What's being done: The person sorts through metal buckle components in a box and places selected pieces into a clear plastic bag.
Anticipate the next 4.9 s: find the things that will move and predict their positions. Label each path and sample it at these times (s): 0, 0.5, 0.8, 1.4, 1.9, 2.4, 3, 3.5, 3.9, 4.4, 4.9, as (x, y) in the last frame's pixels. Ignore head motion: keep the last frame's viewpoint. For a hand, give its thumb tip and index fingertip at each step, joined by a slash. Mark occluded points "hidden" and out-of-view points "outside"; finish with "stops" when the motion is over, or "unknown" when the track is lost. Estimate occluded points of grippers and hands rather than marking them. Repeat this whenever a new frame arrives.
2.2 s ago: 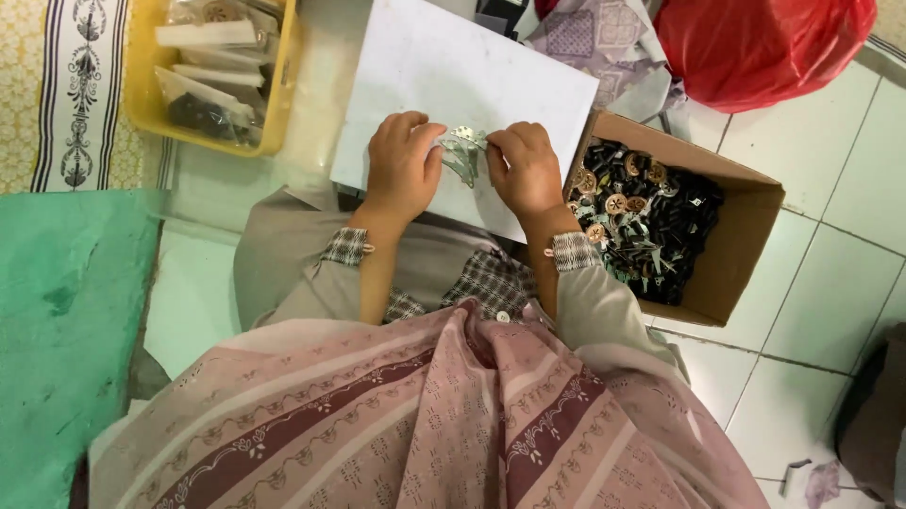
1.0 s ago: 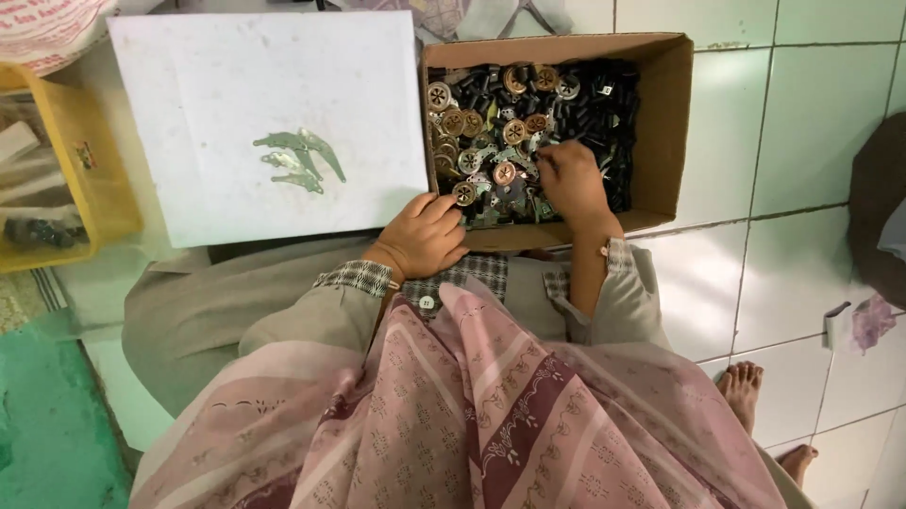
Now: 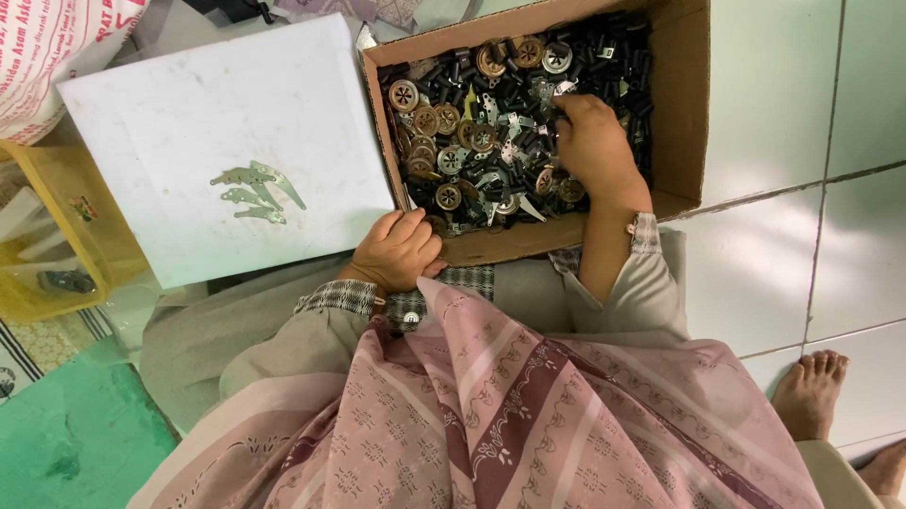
flat silver metal buckle piece: hidden hidden hidden hidden hidden hidden (311, 271) (265, 203) (255, 222) stops
left hand: (450, 256)/(432, 238) (449, 252)/(432, 234) (452, 254)/(434, 233) (455, 251)/(439, 228) (445, 249)/(425, 231) (445, 204)/(438, 199) (296, 270)/(297, 272) (262, 233)/(251, 214) (295, 243)/(282, 220) (396, 339)/(410, 301) (391, 339)/(413, 303)
right hand: (558, 125)/(554, 100) (489, 175)/(468, 158) (613, 152)/(611, 140) (561, 154)/(554, 153) (528, 159)/(521, 133) (532, 155)/(526, 129) (348, 249)/(342, 244) (286, 192)/(282, 186) (299, 220)/(285, 214) (500, 203)/(491, 197) (529, 185)/(527, 163)

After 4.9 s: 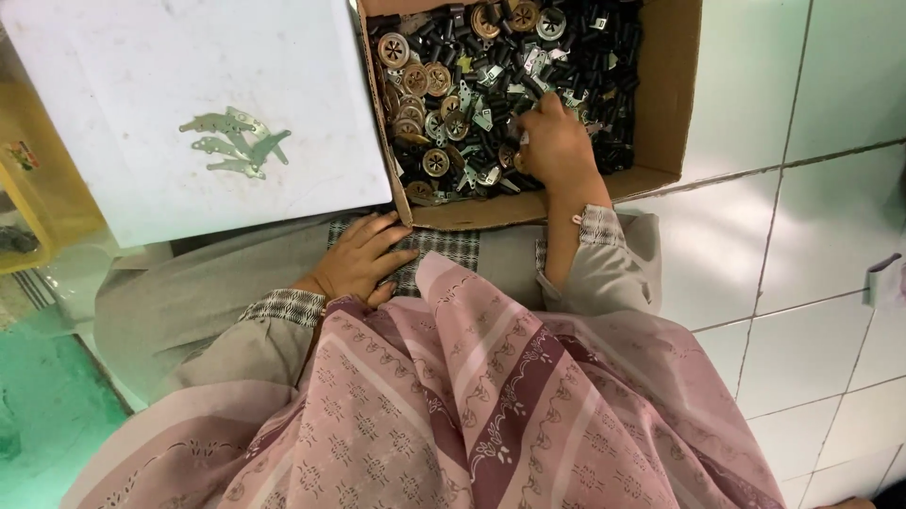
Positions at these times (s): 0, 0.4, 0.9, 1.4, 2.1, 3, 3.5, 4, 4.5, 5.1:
flat silver metal buckle piece: hidden hidden (509, 135) (389, 142) (278, 112) hidden hidden hidden hidden hidden
left hand: (397, 284)/(419, 250) (398, 279)/(420, 247) (393, 279)/(411, 247) (402, 276)/(399, 255) (292, 139)/(249, 94) (298, 148)/(249, 101) (294, 142)/(249, 95) (296, 143)/(252, 95) (293, 151)/(247, 107) (278, 154)/(251, 122)
right hand: (527, 149)/(527, 128) (537, 129)/(531, 120) (519, 135)/(509, 128) (421, 140)/(413, 139) (287, 103)/(278, 103) (504, 173)/(485, 161) (533, 131)/(523, 109) (470, 189)/(477, 189) (491, 178)/(492, 173) (434, 176)/(434, 167)

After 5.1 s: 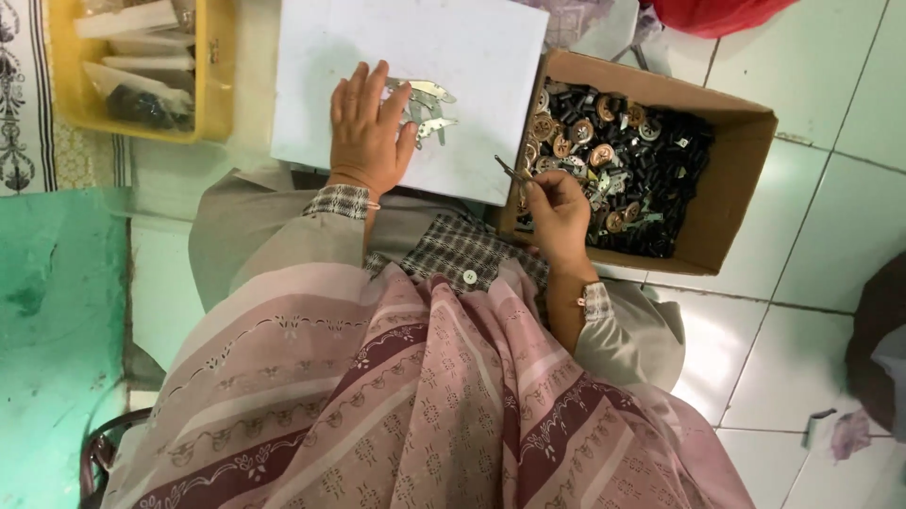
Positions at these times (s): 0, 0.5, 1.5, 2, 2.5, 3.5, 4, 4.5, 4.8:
flat silver metal buckle piece: (510, 171) (437, 122) hidden hidden hidden hidden hidden hidden hidden
flat silver metal buckle piece: hidden hidden hidden hidden (654, 180) (581, 180) (436, 172) (425, 118) (425, 119)
left hand: (411, 120)/(406, 85) (400, 130)/(408, 91) (546, 193)/(559, 181) (573, 189)/(595, 178) (579, 185)/(596, 158) (575, 182)/(585, 173) (421, 173)/(422, 174) (404, 115)/(401, 118) (405, 108)/(403, 112)
right hand: (531, 190)/(535, 182) (458, 133)/(458, 126) (621, 166)/(618, 156) (600, 187)/(609, 170) (655, 196)/(661, 193) (583, 190)/(587, 183) (450, 177)/(446, 170) (449, 121)/(446, 111) (475, 114)/(466, 107)

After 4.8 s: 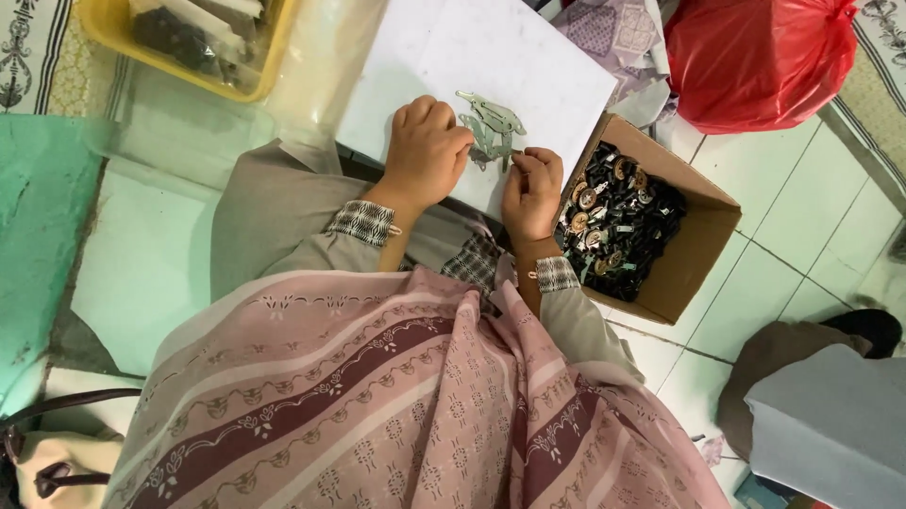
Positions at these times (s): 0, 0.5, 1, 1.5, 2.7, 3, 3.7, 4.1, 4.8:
clear plastic bag: hidden hidden hidden hidden hidden hidden (362, 118) (375, 154) (479, 270)
pack of clear plastic bags: (323, 78) (323, 78) (323, 78) (323, 78) (323, 78) (323, 78) (323, 78) (323, 78) (385, 95)
flat silver metal buckle piece: (480, 157) (480, 154) hidden hidden (484, 116) stops
left hand: (465, 142)/(462, 146) (462, 140)/(466, 142) (465, 144)/(485, 129) (463, 143)/(486, 107) (466, 144)/(466, 145) (417, 203)/(390, 215) (349, 227)/(349, 221) (363, 217)/(342, 173) (358, 170)/(354, 170)
right hand: (517, 164)/(514, 157) (506, 167)/(499, 150) (499, 165)/(495, 147) (483, 154)/(506, 122) (492, 192)/(489, 185) (486, 201)/(474, 203) (364, 120)/(369, 114) (414, 176)/(432, 181) (528, 328)/(544, 337)

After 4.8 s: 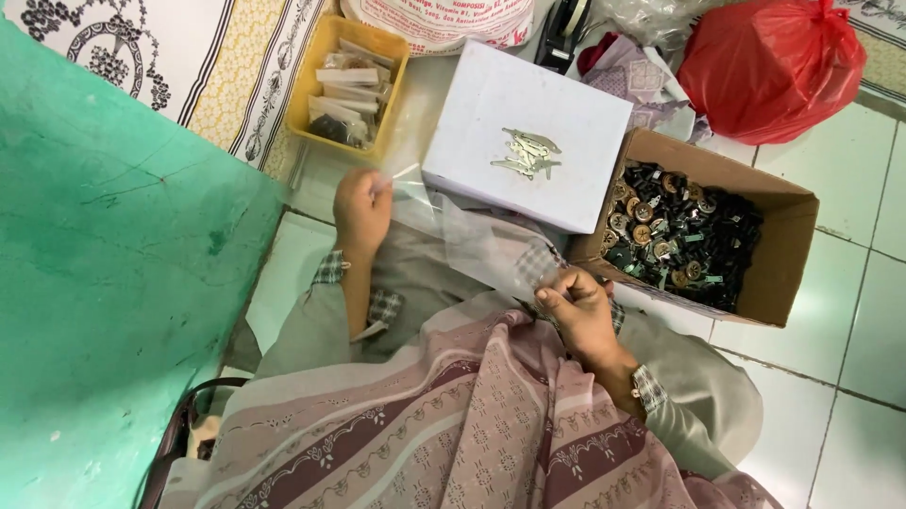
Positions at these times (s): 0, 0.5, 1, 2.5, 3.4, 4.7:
clear plastic bag: (481, 243) (589, 229) (493, 260) (513, 281) (537, 282) (504, 240)
pack of clear plastic bags: (406, 141) (394, 128) (385, 122) (404, 155) stops
left hand: (389, 182)/(386, 183) (365, 115)/(365, 124) (381, 128)/(383, 100) (506, 303)/(507, 298) (499, 296)/(507, 291) (507, 280)/(510, 277)
right hand: (534, 291)/(552, 299) (646, 268)/(661, 274) (549, 292)/(550, 280) (504, 317)/(511, 319) (516, 307)/(528, 311) (537, 286)/(547, 276)

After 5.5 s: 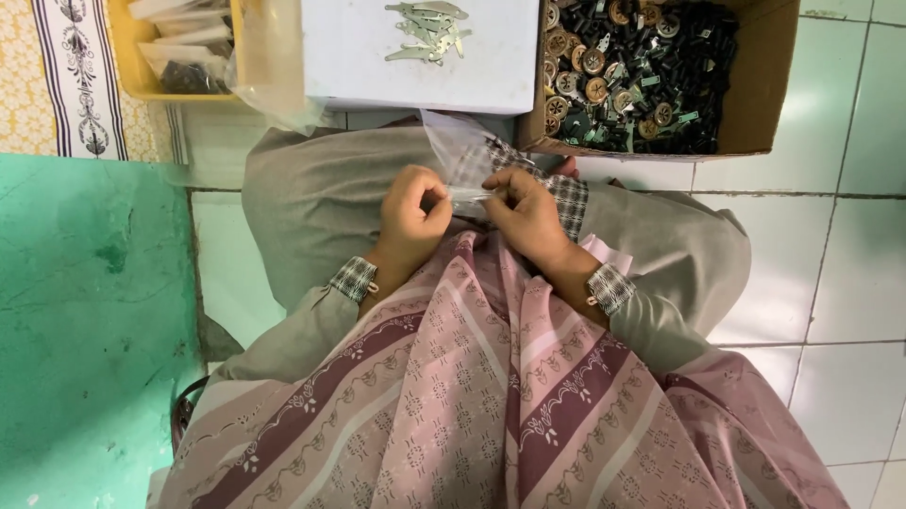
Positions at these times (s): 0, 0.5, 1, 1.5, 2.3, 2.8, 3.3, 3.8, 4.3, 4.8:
clear plastic bag: (462, 163) (432, 165) (468, 182) (452, 166) (456, 149) (453, 145) (463, 141) stops
flat silver metal buckle piece: (411, 55) (411, 55) (411, 55) (411, 55) (411, 55) (413, 88) (413, 125) hidden hidden hidden
left hand: (441, 197)/(444, 196) (444, 200)/(448, 204) (444, 188)/(442, 172) (449, 164)/(434, 156) (432, 144)/(441, 145) (441, 147)/(449, 138) (448, 145)/(455, 125) (456, 152)/(463, 135) stops
right hand: (485, 202)/(486, 182) (475, 214)/(469, 211) (487, 227)/(513, 202) (470, 180)/(474, 149) (472, 139)/(463, 134) (455, 101)/(454, 86) (474, 114)/(459, 110) (491, 68)/(490, 49) (495, 79)/(499, 73) (490, 81)/(494, 67)

